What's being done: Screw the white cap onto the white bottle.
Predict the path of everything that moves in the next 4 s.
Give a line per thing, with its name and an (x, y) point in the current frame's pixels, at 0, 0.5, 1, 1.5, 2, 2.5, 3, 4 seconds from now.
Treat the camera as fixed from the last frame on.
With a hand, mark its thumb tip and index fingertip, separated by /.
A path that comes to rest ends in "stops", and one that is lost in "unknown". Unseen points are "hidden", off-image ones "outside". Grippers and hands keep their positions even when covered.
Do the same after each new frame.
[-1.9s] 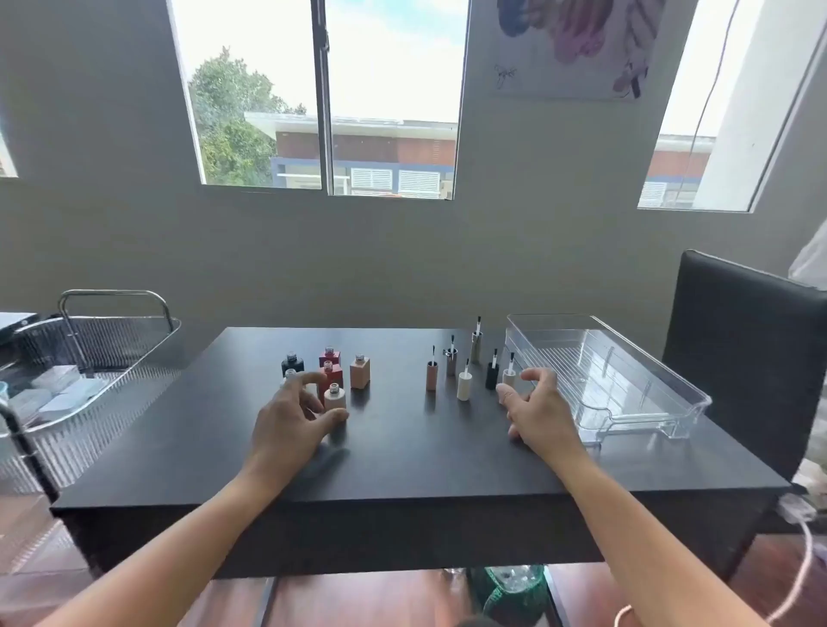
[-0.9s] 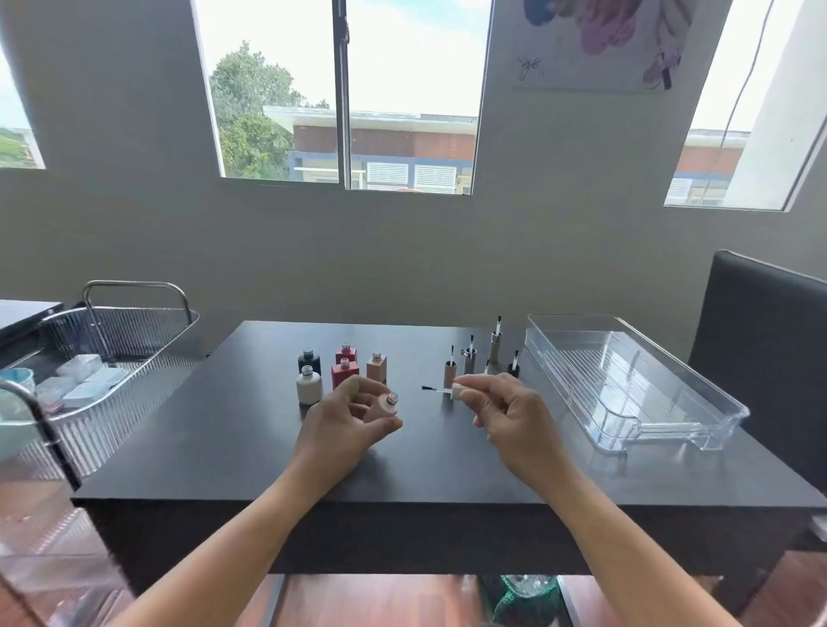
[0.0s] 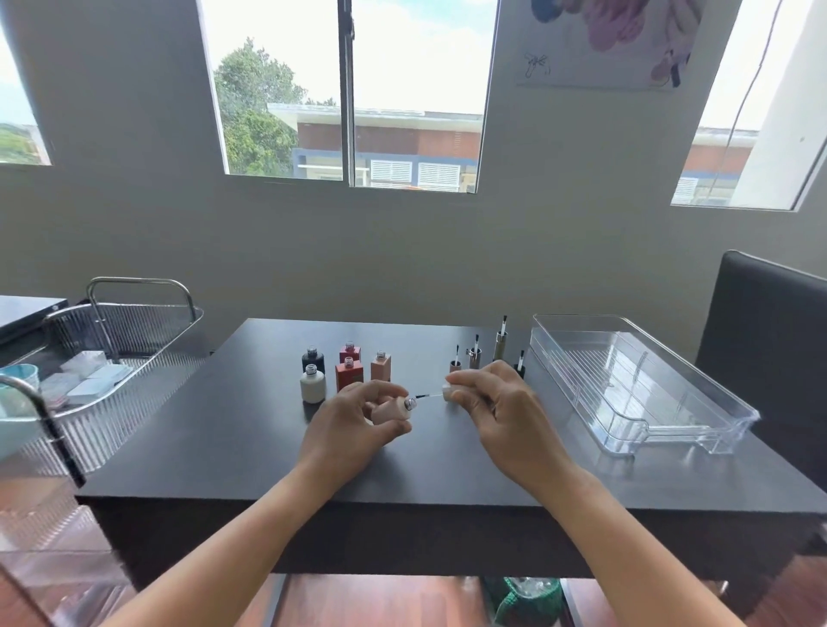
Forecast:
pinkish-white brush cap: (455, 393) (440, 401) (426, 404) (428, 404) (427, 402) (427, 406) (426, 407) (427, 414)
right hand: (453, 391)/(445, 376) (445, 401)/(430, 379) (433, 388)/(459, 421) (437, 405)/(445, 403) (431, 399)/(440, 399) (433, 399)/(444, 403) (428, 397)/(439, 402) (433, 409)/(434, 415)

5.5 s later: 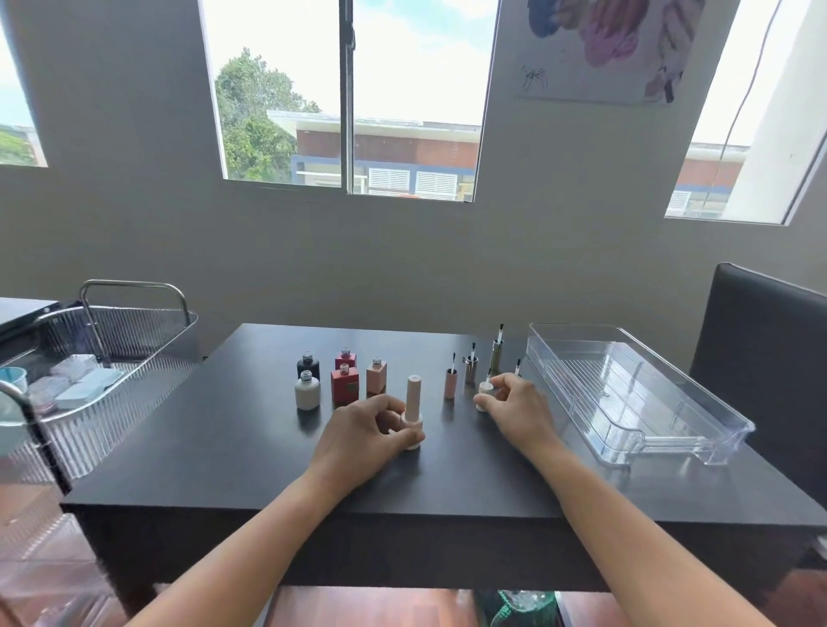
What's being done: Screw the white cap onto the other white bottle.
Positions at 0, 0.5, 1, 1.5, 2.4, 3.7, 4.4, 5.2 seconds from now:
pinkish-white brush cap: (413, 397) (403, 410) stops
white nail polish bottle: (308, 393) (307, 391) (307, 388) (346, 384) (373, 390) (379, 390) (388, 394) (394, 402)
white brush cap: (485, 393) (480, 395) (469, 387) (455, 371) (443, 384) (440, 379) (427, 387) (433, 395)
left hand: (422, 434)/(408, 418) (376, 399)/(362, 388) (322, 395)/(299, 380) (366, 400)/(353, 373) (392, 408)/(388, 372) (396, 408)/(395, 370) (404, 411)/(399, 375) (415, 417)/(411, 384)
right hand: (477, 395)/(487, 385) (469, 398)/(479, 393) (460, 389)/(466, 377) (451, 378)/(458, 364) (444, 387)/(435, 374) (450, 382)/(434, 365) (442, 368)/(443, 388) (443, 380)/(436, 391)

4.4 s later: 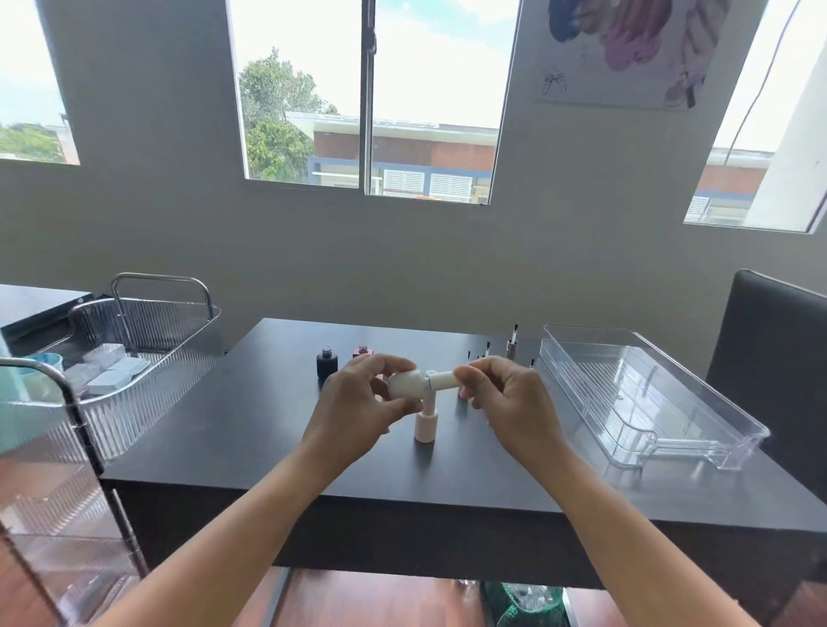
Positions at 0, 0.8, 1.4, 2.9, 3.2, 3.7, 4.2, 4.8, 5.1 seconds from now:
white nail polish bottle: (407, 385) (413, 393) (410, 390) (413, 399) (416, 400) (415, 402) (416, 409) (406, 406) (393, 414)
white brush cap: (445, 380) (450, 388) (449, 384) (451, 398) (451, 401) (449, 401) (445, 407) (434, 400) (400, 387)
left hand: (420, 404)/(417, 368) (431, 409)/(429, 376) (429, 404)/(426, 374) (428, 418)/(425, 382) (429, 419)/(427, 383) (428, 420)/(424, 384) (429, 426)/(421, 392) (423, 421)/(413, 388) (407, 420)/(391, 401)
right hand: (459, 363)/(459, 383) (460, 375)/(452, 385) (449, 391)/(453, 369) (453, 395)/(456, 397) (465, 377)/(459, 416) (460, 382)/(457, 411) (454, 395)/(463, 419) (442, 387)/(454, 416) (482, 360)/(481, 377)

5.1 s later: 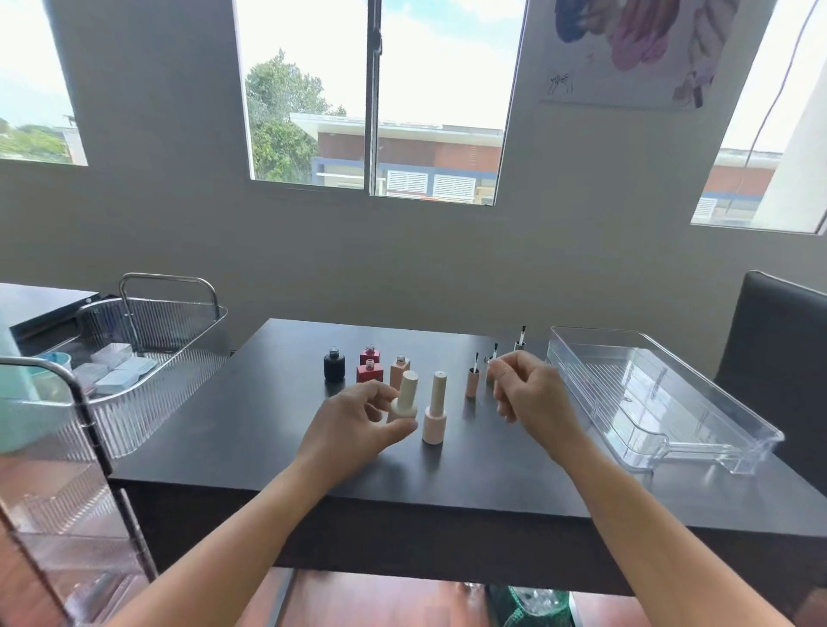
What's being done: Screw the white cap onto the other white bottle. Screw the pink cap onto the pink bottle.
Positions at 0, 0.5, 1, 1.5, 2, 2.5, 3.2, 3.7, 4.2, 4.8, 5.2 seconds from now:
pink square nail polish bottle: (399, 374) (399, 374) (399, 374) (401, 372) (408, 361) (406, 330) (406, 343) (405, 346) (407, 350) stops
pink brush cap: (472, 383) (470, 381) (475, 385) (494, 388) (503, 382) (477, 337) (465, 341) (465, 342) (447, 345) stops
left hand: (416, 421)/(399, 402) (411, 430)/(396, 410) (404, 400)/(390, 383) (407, 362)/(382, 351) (406, 352)/(393, 362) (419, 340)/(404, 330) (416, 358)/(413, 339) (414, 363)/(416, 341) (417, 366)/(424, 339) (416, 367)/(422, 351) (420, 367)/(423, 353)
right hand: (491, 361)/(490, 379) (464, 383)/(476, 373) (470, 384)/(477, 384) (480, 388)/(487, 388) (491, 380)/(495, 380) (471, 339)/(473, 333) (461, 345)/(458, 337) (461, 344)/(457, 337) (460, 350)/(454, 331) (459, 322)/(472, 376) (459, 355)/(460, 341)

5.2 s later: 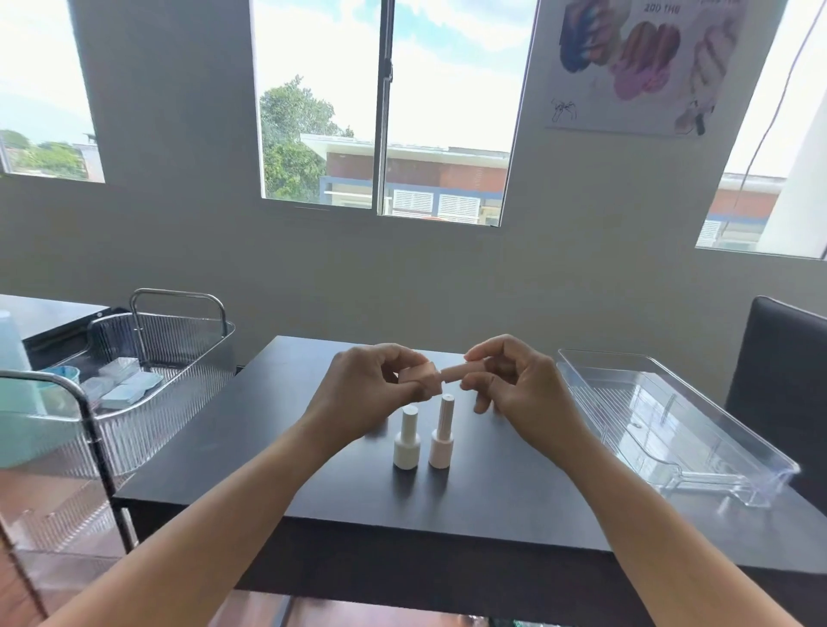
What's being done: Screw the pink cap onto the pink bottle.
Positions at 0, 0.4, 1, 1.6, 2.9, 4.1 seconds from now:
pink square nail polish bottle: (420, 379) (421, 378) (420, 378) (421, 380) (425, 377) (422, 419)
pink brush cap: (460, 372) (462, 377) (457, 379) (459, 380) (453, 375) (417, 392)
left hand: (429, 389)/(432, 375) (431, 393)/(435, 371) (427, 393)/(433, 372) (428, 394)/(434, 372) (429, 380)/(427, 357) (416, 427)/(419, 416)
right hand: (468, 378)/(469, 364) (476, 340)/(476, 403) (467, 356)/(485, 420) (476, 355)/(485, 409) (467, 361)/(471, 385) (536, 410)/(554, 394)

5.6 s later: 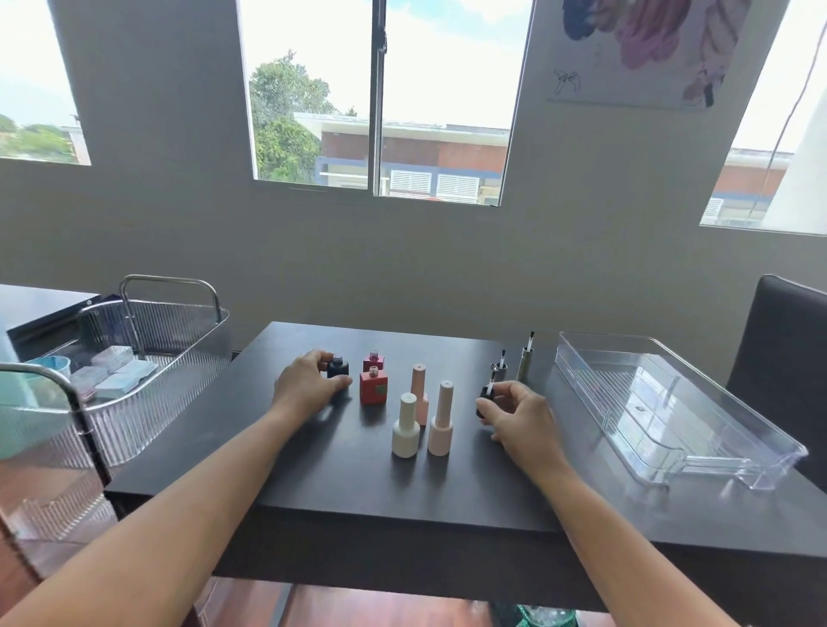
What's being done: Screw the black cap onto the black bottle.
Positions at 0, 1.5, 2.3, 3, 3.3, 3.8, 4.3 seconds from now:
black nail polish bottle: (337, 372) (396, 385) (413, 390) (412, 391) (417, 394) stops
black brush cap: (487, 399) (456, 375) (458, 388) (452, 387) stops
left hand: (348, 381)/(333, 361) (409, 406)/(402, 363) (425, 414)/(417, 376) (425, 414)/(417, 377) (432, 416)/(422, 381) (431, 421)/(423, 385) (432, 417)/(424, 377)
right hand: (477, 401)/(482, 398) (460, 382)/(450, 358) (484, 343)/(467, 396) (452, 381)/(457, 376) (464, 368)/(474, 412) (467, 375)/(471, 404) (468, 380)/(470, 403)

